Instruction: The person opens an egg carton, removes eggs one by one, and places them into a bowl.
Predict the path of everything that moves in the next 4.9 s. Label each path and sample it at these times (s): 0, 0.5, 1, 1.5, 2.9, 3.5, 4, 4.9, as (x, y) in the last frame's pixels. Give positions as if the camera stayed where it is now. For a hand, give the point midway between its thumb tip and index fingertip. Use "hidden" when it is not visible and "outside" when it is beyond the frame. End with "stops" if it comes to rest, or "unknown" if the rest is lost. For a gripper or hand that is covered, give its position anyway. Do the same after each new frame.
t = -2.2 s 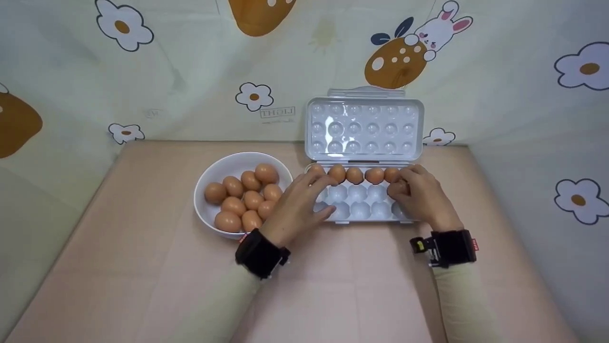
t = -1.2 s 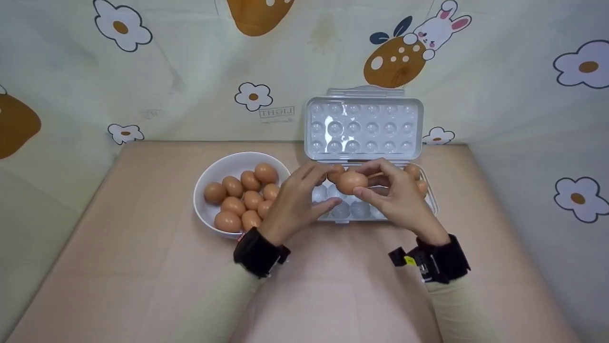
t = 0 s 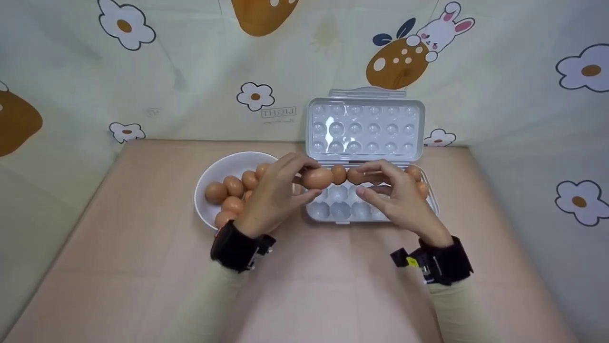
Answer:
brown egg: (318, 178) (270, 157) (242, 163) (238, 169) stops
left hand: (316, 182) (271, 165) (241, 168) (235, 172) (237, 170) (280, 168) (315, 185) (335, 204)
right hand: (353, 184) (366, 177) (372, 177) (373, 180) (376, 180) (406, 175) (409, 184) (410, 200)

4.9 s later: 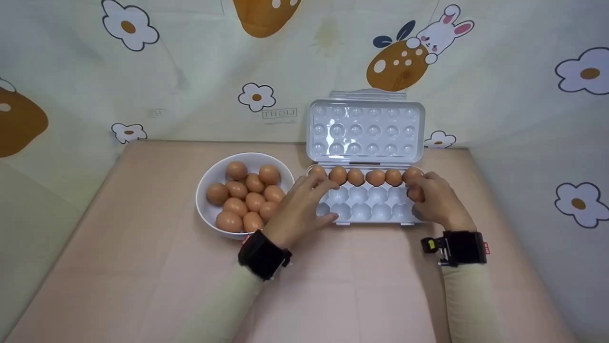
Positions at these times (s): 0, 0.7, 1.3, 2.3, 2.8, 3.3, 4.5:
brown egg: (416, 192) (417, 192) (380, 178) (342, 194) (318, 177) (275, 152) (255, 162)
left hand: (334, 204) (333, 200) (335, 190) (341, 197) (316, 180) (274, 156) (254, 167)
right hand: (410, 201) (410, 196) (376, 181) (342, 194) (351, 186) (359, 182) (364, 179)

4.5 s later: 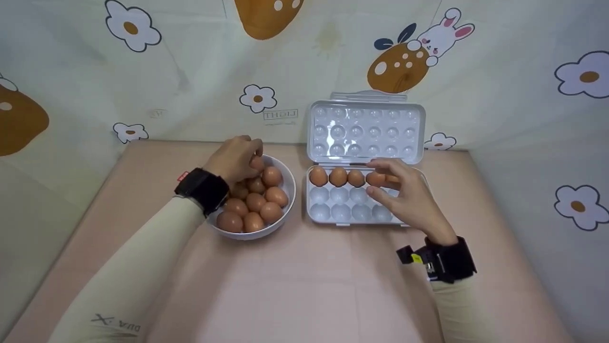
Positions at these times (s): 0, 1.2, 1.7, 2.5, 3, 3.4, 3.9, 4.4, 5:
brown egg: (318, 176) (318, 176) (318, 176) (318, 176) (315, 177) (315, 177) (316, 177) (323, 175) (325, 197)
left hand: (255, 167) (261, 168) (275, 172) (293, 197) (292, 197) (292, 197) (291, 194) (291, 191) (307, 202)
right hand: (364, 180) (360, 181) (338, 170) (312, 176) (308, 182) (316, 183) (317, 180) (320, 178) (322, 200)

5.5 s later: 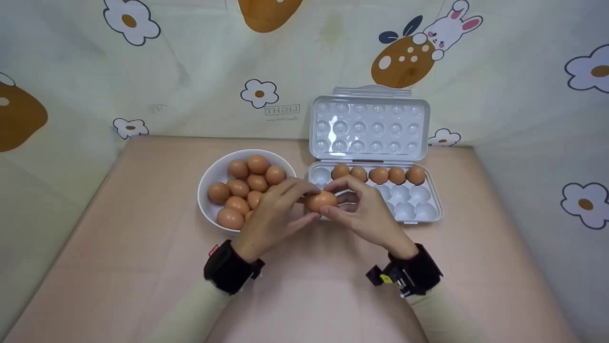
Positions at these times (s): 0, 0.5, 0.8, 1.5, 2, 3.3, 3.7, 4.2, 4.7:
brown egg: (321, 201) (291, 187) (268, 177) (244, 181) (246, 182) hidden (249, 186) stops
left hand: (315, 206) (289, 191) (262, 182) (248, 183) (248, 185) (300, 193) (311, 200) stops
right hand: (319, 202) (333, 190) (347, 181) (349, 181) (350, 180) (343, 168) (332, 174) (334, 184) (334, 183)

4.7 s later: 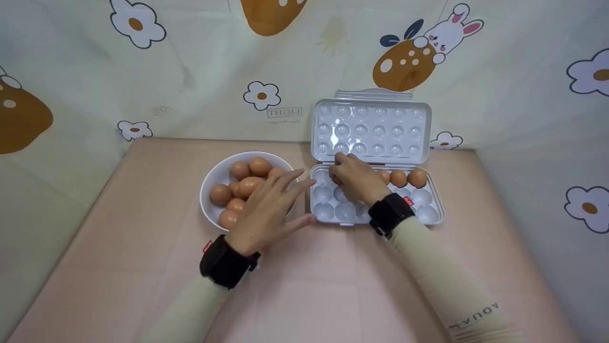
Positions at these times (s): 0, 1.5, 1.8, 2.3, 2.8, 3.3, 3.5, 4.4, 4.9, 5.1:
brown egg: (337, 177) (330, 199) (327, 203) (316, 200) (264, 173) (226, 173) (224, 175) stops
left hand: (311, 202) (324, 204) (325, 208) (316, 202) (265, 177) (227, 176) (225, 179) (223, 178) (225, 176) (233, 171)
right hand: (336, 185) (328, 199) (326, 203) (331, 200) (352, 187) (353, 185) (354, 185) (355, 184) (361, 180) (366, 177)

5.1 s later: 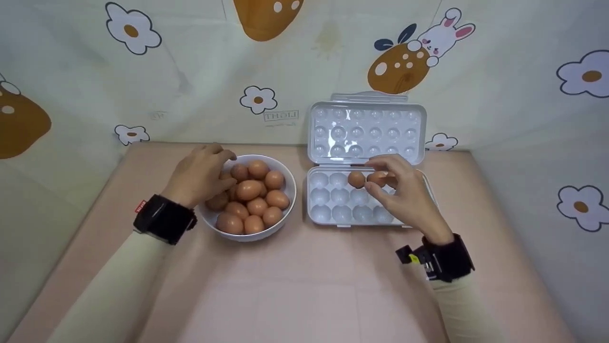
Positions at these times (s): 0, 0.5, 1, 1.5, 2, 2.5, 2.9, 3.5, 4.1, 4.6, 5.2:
brown egg: (356, 179) (356, 179) (356, 179) (353, 179) (353, 179) (350, 180) (340, 193) (326, 204) (289, 189) (259, 193) (248, 205)
left hand: (230, 173) (271, 176) (304, 198) (314, 208) (314, 206) (311, 199) (315, 199) (324, 210) (288, 194) (261, 197) (259, 191)
right hand: (362, 178) (360, 173) (348, 178) (352, 188) (351, 187) (343, 185) (334, 195) (324, 207) (332, 199) (342, 192) (344, 191)

